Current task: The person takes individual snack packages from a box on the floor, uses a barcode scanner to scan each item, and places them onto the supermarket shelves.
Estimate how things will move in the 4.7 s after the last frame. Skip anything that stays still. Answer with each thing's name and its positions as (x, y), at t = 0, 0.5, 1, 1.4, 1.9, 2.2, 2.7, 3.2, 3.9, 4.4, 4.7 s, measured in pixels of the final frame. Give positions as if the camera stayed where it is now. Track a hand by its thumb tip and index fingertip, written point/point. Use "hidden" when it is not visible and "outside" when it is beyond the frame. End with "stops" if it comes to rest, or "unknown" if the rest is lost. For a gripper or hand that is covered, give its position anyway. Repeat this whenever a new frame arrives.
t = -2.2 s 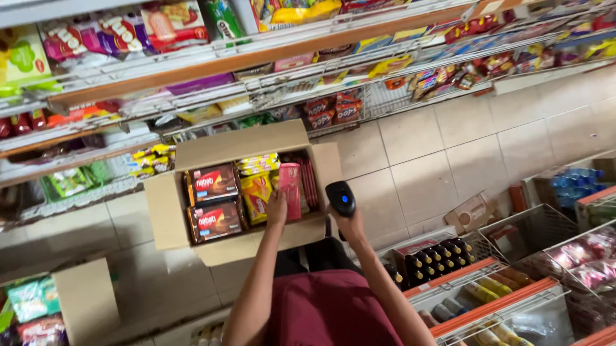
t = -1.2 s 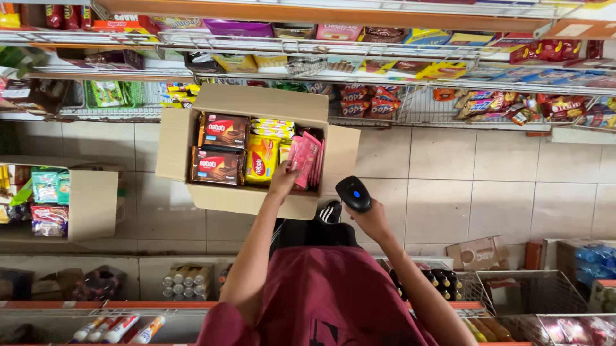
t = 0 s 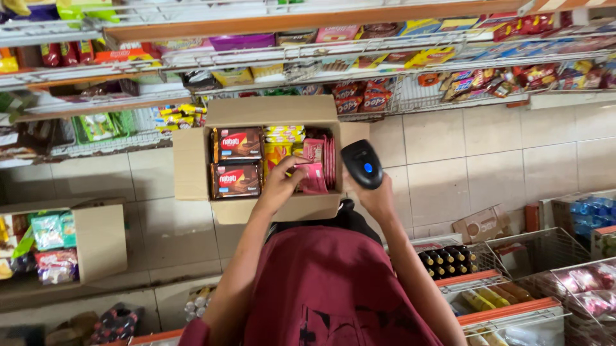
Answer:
black barcode scanner: (362, 164) (364, 174) (368, 174) (350, 193) (369, 179) (342, 181) (367, 189) (461, 189) outside outside outside
pink Tango wafer pack: (310, 178) (329, 171) (337, 170) (322, 169) (296, 170) (310, 176) (337, 182) (422, 171) (613, 176) outside outside
left hand: (307, 171)/(309, 163) (332, 189)/(328, 150) (331, 183)/(333, 151) (322, 173)/(322, 144) (311, 165)/(300, 149) (307, 170)/(309, 167) (331, 172)/(329, 166) (401, 170)/(401, 160) (587, 177)/(585, 167) outside outside
right hand: (346, 176)/(352, 172) (338, 179)/(345, 177) (344, 182)/(345, 179) (346, 205)/(353, 197) (353, 190)/(354, 191) (321, 196)/(328, 190) (343, 199)/(351, 198) (439, 190)/(440, 190) outside outside outside

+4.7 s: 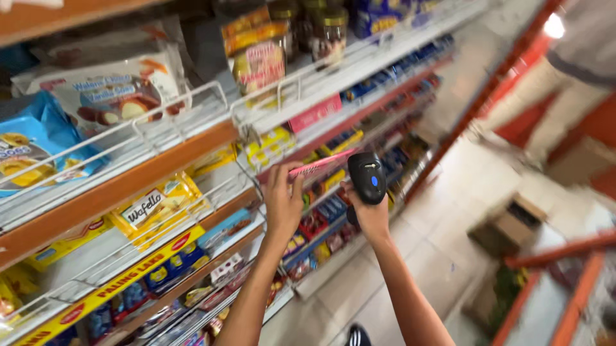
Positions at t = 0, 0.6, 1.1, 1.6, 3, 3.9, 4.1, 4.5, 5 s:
black barcode scanner: (367, 179) (370, 128) (371, 141) (295, 251) outside outside outside outside outside
pink Tango wafer pack: (321, 164) (322, 106) (330, 110) (343, 83) hidden hidden hidden hidden hidden
left hand: (301, 177)/(297, 167) (310, 117)/(308, 103) (305, 123)/(302, 113) (237, 301)/(228, 291) outside outside outside outside outside
right hand: (348, 189)/(347, 185) (355, 144)/(355, 141) (363, 158)/(359, 155) (301, 265)/(295, 254) outside outside outside outside outside

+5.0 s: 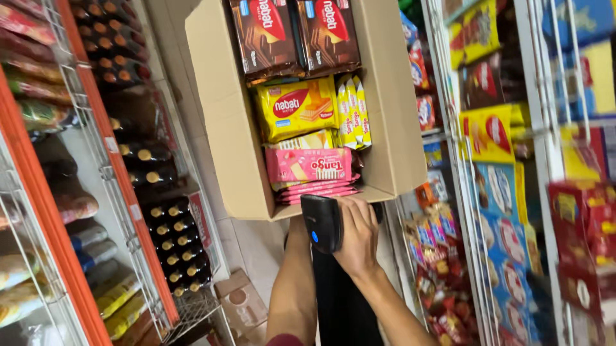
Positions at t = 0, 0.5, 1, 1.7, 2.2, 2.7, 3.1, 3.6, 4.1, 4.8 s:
black barcode scanner: (322, 223) (315, 296) (416, 267) (417, 273) (467, 303) (461, 321) outside outside outside outside
open cardboard box of snacks: (303, 101) (309, 153) (318, 176) (319, 172) (356, 183) (346, 181) (347, 188) (367, 190) stops
pink Tango wafer pack: (309, 164) (309, 164) (309, 164) (309, 164) (309, 164) (345, 242) (349, 245) (339, 248) (368, 254) (358, 238)
left hand: (292, 182)/(306, 174) (304, 225)/(315, 230) (255, 265)/(223, 233) (273, 247)/(266, 223) (306, 284)/(304, 250) (343, 285)/(338, 260) (351, 293)/(385, 258) (388, 312)/(393, 321) outside (391, 339)/(412, 302)
right hand: (329, 222)/(336, 201) (326, 296)/(334, 273) (395, 282)/(419, 280) (396, 283)/(412, 279) (450, 318)/(457, 311) (449, 333)/(466, 323) outside outside outside outside

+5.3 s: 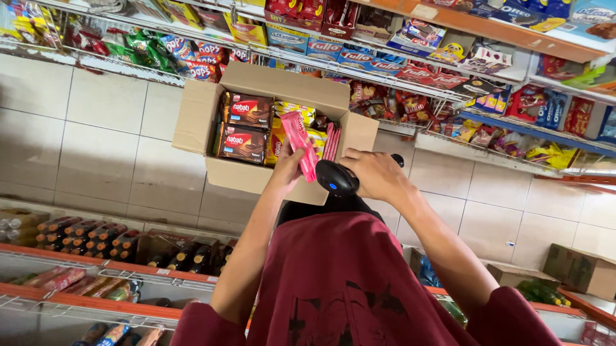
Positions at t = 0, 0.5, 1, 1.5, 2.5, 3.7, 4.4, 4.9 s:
black barcode scanner: (338, 179) (338, 180) (376, 145) (496, 168) outside outside (430, 169) (371, 169)
pink Tango wafer pack: (300, 145) (301, 145) (388, 138) (600, 178) outside outside hidden hidden
left hand: (306, 151)/(302, 133) (305, 152)/(302, 134) (347, 162)/(335, 130) (418, 179)/(420, 168) outside outside (387, 179)/(392, 173) (314, 160)/(312, 154)
right hand: (351, 183)/(341, 169) (352, 183)/(343, 169) (352, 160)/(363, 139) (474, 162)/(481, 159) outside outside (427, 187)/(425, 187) (365, 183)/(367, 183)

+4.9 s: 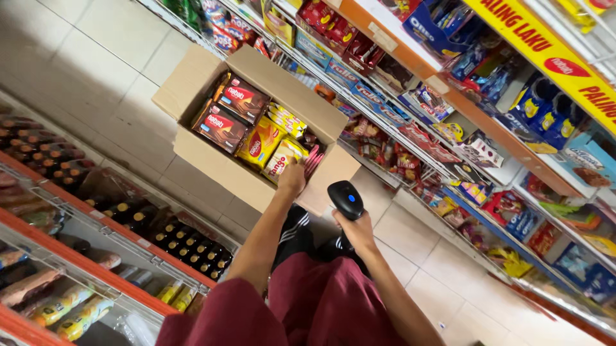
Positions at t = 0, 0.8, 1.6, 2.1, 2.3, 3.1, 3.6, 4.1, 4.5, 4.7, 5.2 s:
black barcode scanner: (346, 200) (354, 196) (349, 206) (390, 190) (387, 187) (380, 217) (391, 202) (457, 244) outside outside outside
pink Tango wafer pack: (311, 160) hidden (295, 170) (340, 199) (344, 203) (342, 197) (339, 198) (438, 219) outside outside outside
left hand: (300, 171)/(301, 165) (319, 144)/(314, 141) (282, 125)/(319, 135) (353, 165)/(356, 163) (356, 187)/(353, 157) (342, 192)/(351, 155) (353, 179)/(356, 159) (438, 202)/(443, 178) outside outside outside
right hand: (334, 211)/(336, 212) (341, 206)/(342, 209) (344, 222)/(353, 206) (368, 204)/(378, 192) (361, 197)/(367, 190) (381, 233)/(390, 213) (374, 217)/(381, 212) (432, 245)/(435, 238) (615, 306)/outside outside outside

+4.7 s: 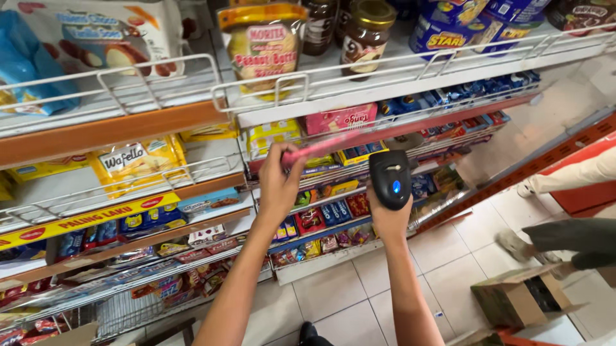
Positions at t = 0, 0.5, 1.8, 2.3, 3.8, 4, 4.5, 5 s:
black barcode scanner: (390, 179) (387, 150) (377, 135) (283, 228) outside outside outside outside
pink Tango wafer pack: (318, 148) (352, 119) (356, 112) (361, 96) hidden hidden hidden hidden
left hand: (303, 158)/(294, 151) (331, 125)/(319, 118) (335, 114)/(323, 106) (246, 260)/(236, 249) outside outside outside outside
right hand: (367, 187)/(374, 178) (372, 160)/(378, 151) (361, 148)/(367, 136) (279, 244)/(282, 231) outside outside outside outside

